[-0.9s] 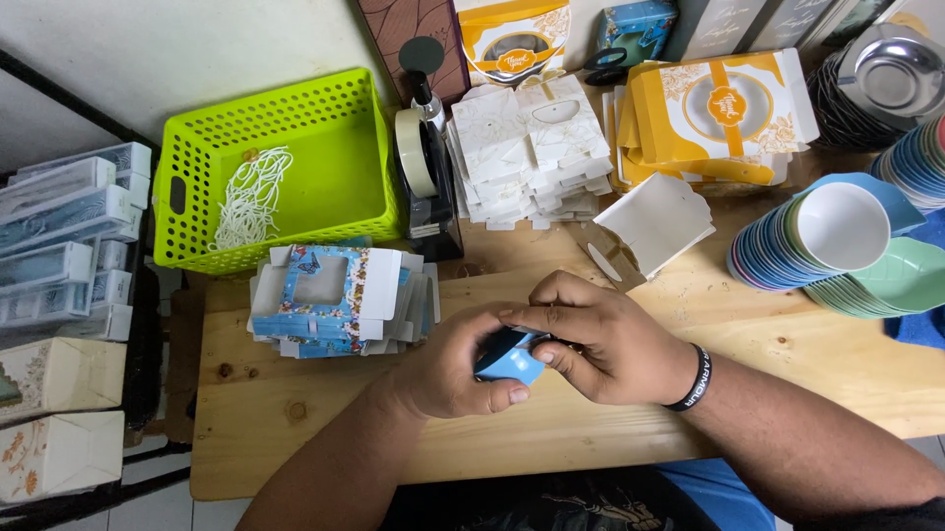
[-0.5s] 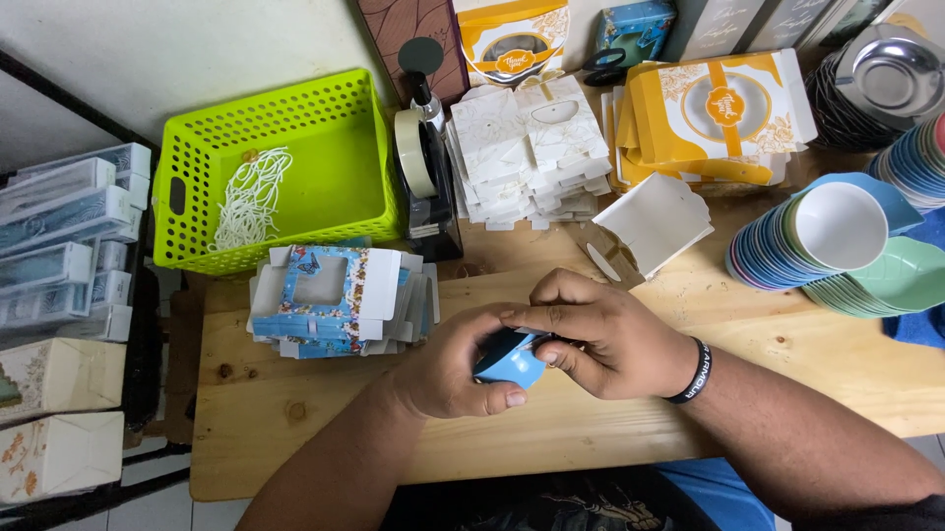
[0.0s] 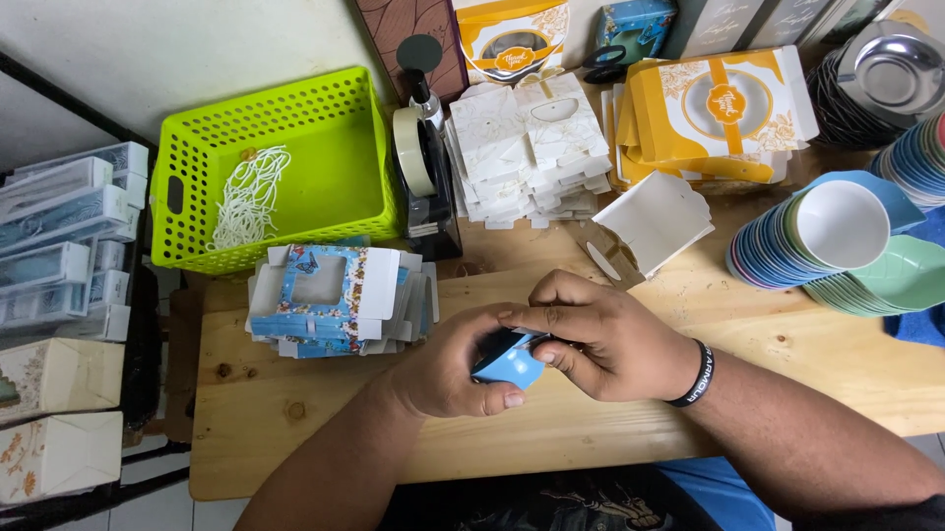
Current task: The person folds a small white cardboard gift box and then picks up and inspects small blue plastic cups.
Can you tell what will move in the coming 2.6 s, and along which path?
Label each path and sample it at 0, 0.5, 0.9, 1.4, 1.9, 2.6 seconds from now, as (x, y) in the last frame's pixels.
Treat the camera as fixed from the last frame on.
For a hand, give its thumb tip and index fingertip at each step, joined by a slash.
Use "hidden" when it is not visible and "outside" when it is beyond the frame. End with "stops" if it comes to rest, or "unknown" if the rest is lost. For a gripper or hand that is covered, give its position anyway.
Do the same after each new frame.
left hand: (518, 396)/(538, 330) (514, 400)/(543, 314) (531, 396)/(538, 275) (530, 409)/(544, 291) stops
right hand: (533, 343)/(498, 316) (534, 349)/(496, 315) (536, 359)/(503, 317) (535, 360)/(497, 336) (535, 355)/(498, 334) (539, 366)/(508, 340)

